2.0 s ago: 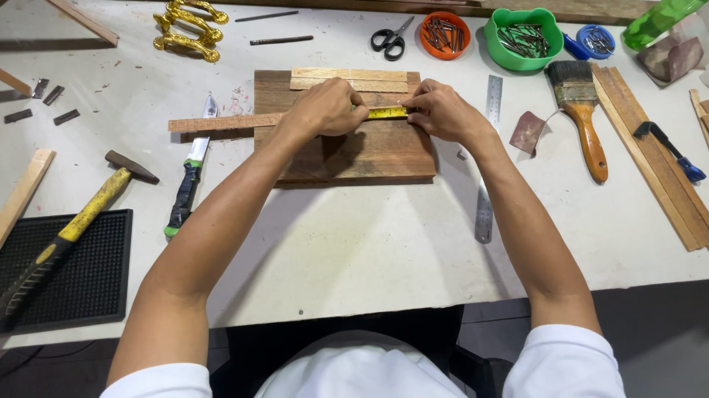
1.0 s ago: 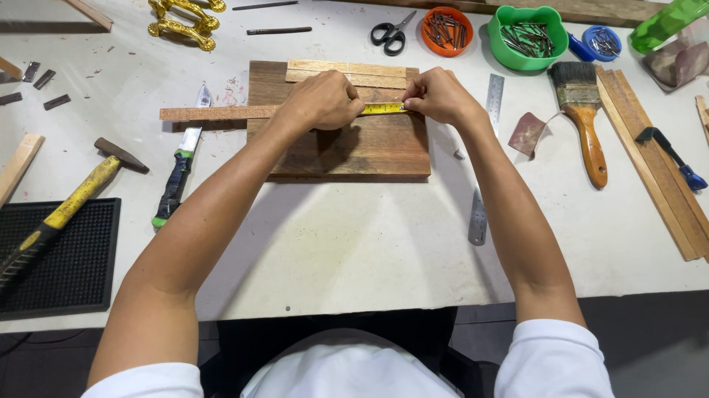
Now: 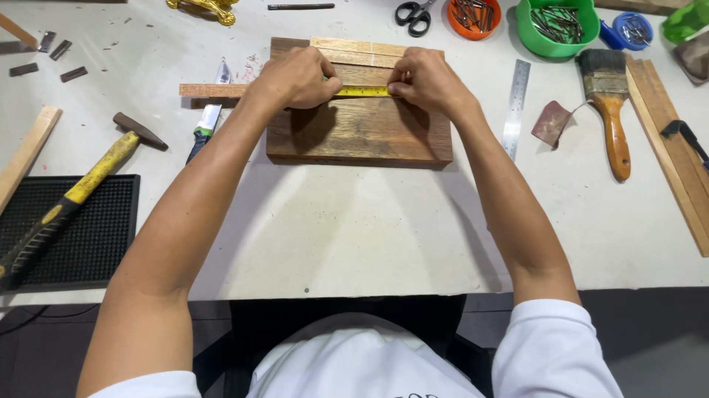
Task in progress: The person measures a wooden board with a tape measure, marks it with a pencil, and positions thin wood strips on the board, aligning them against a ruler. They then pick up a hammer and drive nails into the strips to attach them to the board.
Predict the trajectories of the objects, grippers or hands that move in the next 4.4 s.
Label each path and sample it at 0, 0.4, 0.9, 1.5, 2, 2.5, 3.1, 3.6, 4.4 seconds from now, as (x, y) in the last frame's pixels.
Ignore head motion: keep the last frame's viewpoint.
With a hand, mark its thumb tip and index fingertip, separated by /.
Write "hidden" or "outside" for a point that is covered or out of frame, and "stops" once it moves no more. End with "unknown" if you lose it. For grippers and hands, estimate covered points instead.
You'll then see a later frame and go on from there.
black and green tape measure with yellow blade: (348, 91) (344, 90) (330, 83) (323, 79) (318, 80) (300, 86) stops
left hand: (328, 86)/(333, 85) (329, 85)/(326, 82) (335, 83)/(326, 73) (336, 103)/(316, 81) (325, 106)/(294, 69) (388, 111)/(399, 88) (480, 154)/(479, 141) (480, 143)/(474, 142) (390, 97)/(385, 100)
right hand: (391, 90)/(393, 87) (388, 90)/(393, 90) (385, 90)/(392, 92) (390, 88)/(387, 88) (384, 92)/(384, 86) (434, 96)/(438, 82) (502, 156)/(503, 147) (487, 156)/(496, 145) (391, 107)/(395, 98)

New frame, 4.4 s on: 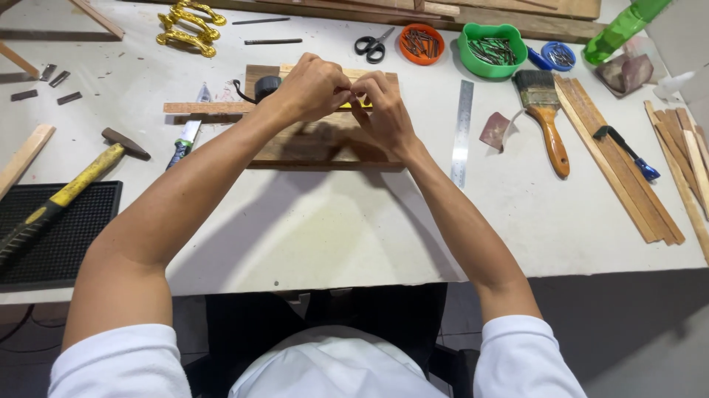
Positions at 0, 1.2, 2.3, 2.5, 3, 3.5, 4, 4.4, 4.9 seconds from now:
black and green tape measure with yellow blade: (269, 90) (285, 95) (283, 95) (282, 95) (278, 88) (290, 83) (290, 75) (306, 81) (292, 88)
small white chalk piece: hidden (353, 111) (353, 113) (356, 105) (337, 107) stops
left hand: (351, 94)/(348, 97) (338, 93)/(330, 94) (336, 93)/(329, 94) (336, 89)/(329, 93) (335, 93)/(326, 92) (300, 102)/(284, 75) (289, 85)/(291, 72) (323, 90)/(304, 83) (294, 92)/(292, 72)
right hand: (352, 101)/(354, 92) (357, 110)/(355, 105) (355, 114)/(351, 109) (357, 103)/(354, 96) (355, 102)/(347, 92) (347, 97)/(345, 93) (353, 90)/(360, 93) (377, 84)/(388, 88) (312, 90)/(315, 88)

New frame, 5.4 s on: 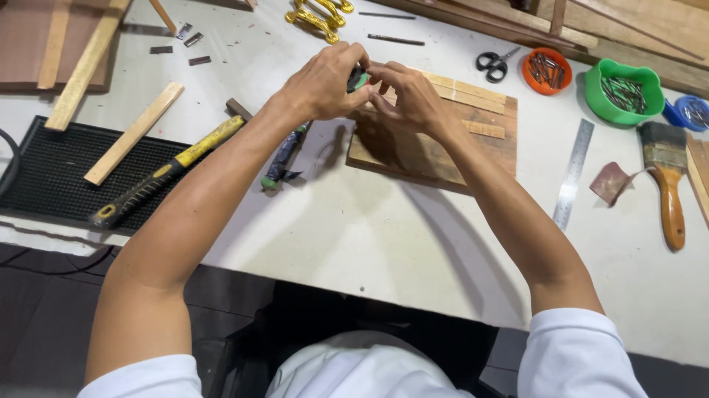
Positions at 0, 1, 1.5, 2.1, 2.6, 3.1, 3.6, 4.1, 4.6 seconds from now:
black and green tape measure with yellow blade: (357, 78) (287, 49) (264, 40) (287, 76) stops
long thin reddish wood strip: (404, 114) (404, 114) (404, 114) (404, 114) (404, 114) (404, 114) (385, 126) (385, 129) (391, 130)
left hand: (369, 91)/(361, 66) (297, 57)/(287, 46) (319, 59)/(313, 42) (438, 130)/(436, 120) (442, 138)/(442, 132) (442, 138)/(443, 135) stops
right hand: (372, 95)/(364, 73) (312, 71)/(299, 50) (346, 85)/(339, 57) (468, 137)/(464, 117) (456, 146)/(458, 138) (465, 138)/(465, 132) (456, 143)/(455, 135) (460, 127)/(460, 124) (476, 140)/(476, 134)

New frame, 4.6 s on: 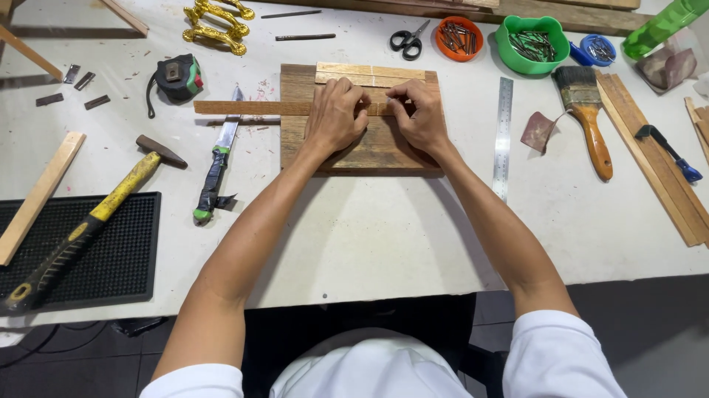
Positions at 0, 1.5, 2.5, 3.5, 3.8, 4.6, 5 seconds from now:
long thin reddish wood strip: (305, 108) (309, 102) (307, 102) (317, 98) (329, 101) (320, 107) (320, 107)
curled maroon sandpaper piece: (538, 132) (538, 132) (538, 132) (538, 132) (538, 132) (521, 134) (524, 133)
left hand: (363, 109)/(362, 107) (362, 103)/(361, 101) (365, 105)/(362, 95) (372, 103)/(366, 103) (417, 115)/(416, 98) (541, 135)/(527, 114) (540, 132)/(521, 118)
right hand: (390, 102)/(389, 96) (402, 105)/(398, 100) (404, 105)/(408, 95) (413, 106)/(412, 94) (454, 120)/(460, 94) (533, 157)/(561, 117) (523, 154)/(547, 106)

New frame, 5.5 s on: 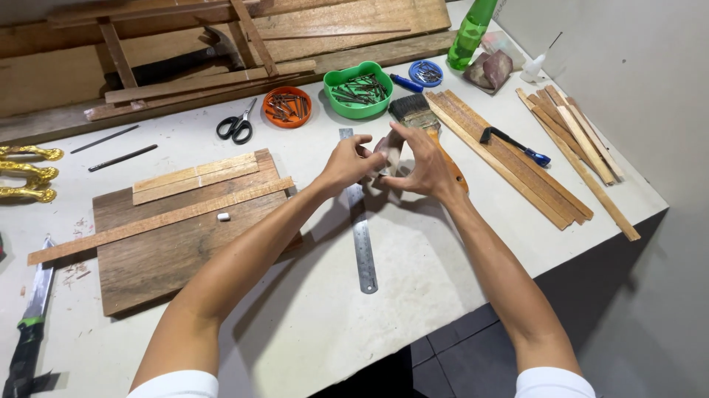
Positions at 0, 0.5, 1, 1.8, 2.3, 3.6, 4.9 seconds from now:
long thin reddish wood strip: (170, 218) (170, 218) (170, 218) (170, 218) (170, 218) (194, 215) (185, 212)
curled maroon sandpaper piece: (389, 154) (302, 169) (143, 223) (85, 225) (164, 228) (192, 212) (182, 209)
left hand: (383, 157)/(368, 136) (302, 164)/(304, 159) (140, 203)/(151, 201) (70, 232)/(73, 231) (166, 232)/(159, 235) (198, 220)/(210, 216) (194, 219)/(204, 215)
right hand: (383, 182)/(392, 121) (301, 208)/(294, 140) (153, 268)/(102, 200) (98, 222)/(95, 220) (166, 228)/(170, 228) (229, 210)/(222, 214) (228, 208)/(214, 207)

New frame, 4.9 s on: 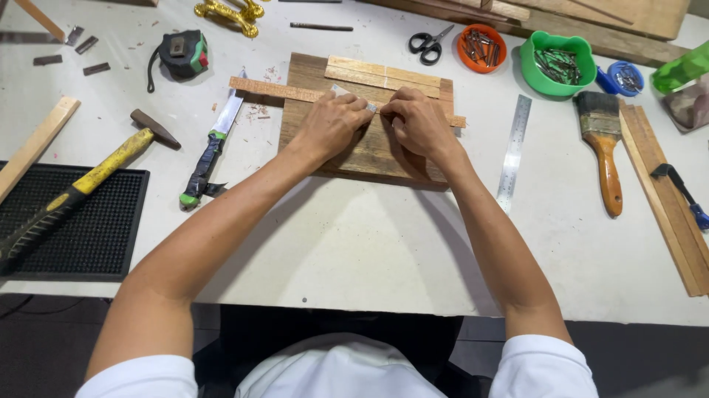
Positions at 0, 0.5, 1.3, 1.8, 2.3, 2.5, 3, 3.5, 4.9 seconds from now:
curled maroon sandpaper piece: (354, 99) (330, 95) (326, 97) (338, 98) (345, 99) (342, 102) (355, 99) (331, 96) (321, 86)
left hand: (360, 113)/(367, 114) (335, 106)/(343, 107) (330, 106)/(339, 108) (345, 113)/(348, 113) (358, 114)/(370, 104) (349, 118)/(360, 109) (363, 114)/(375, 105) (340, 111)/(348, 103) (320, 101)/(333, 97)

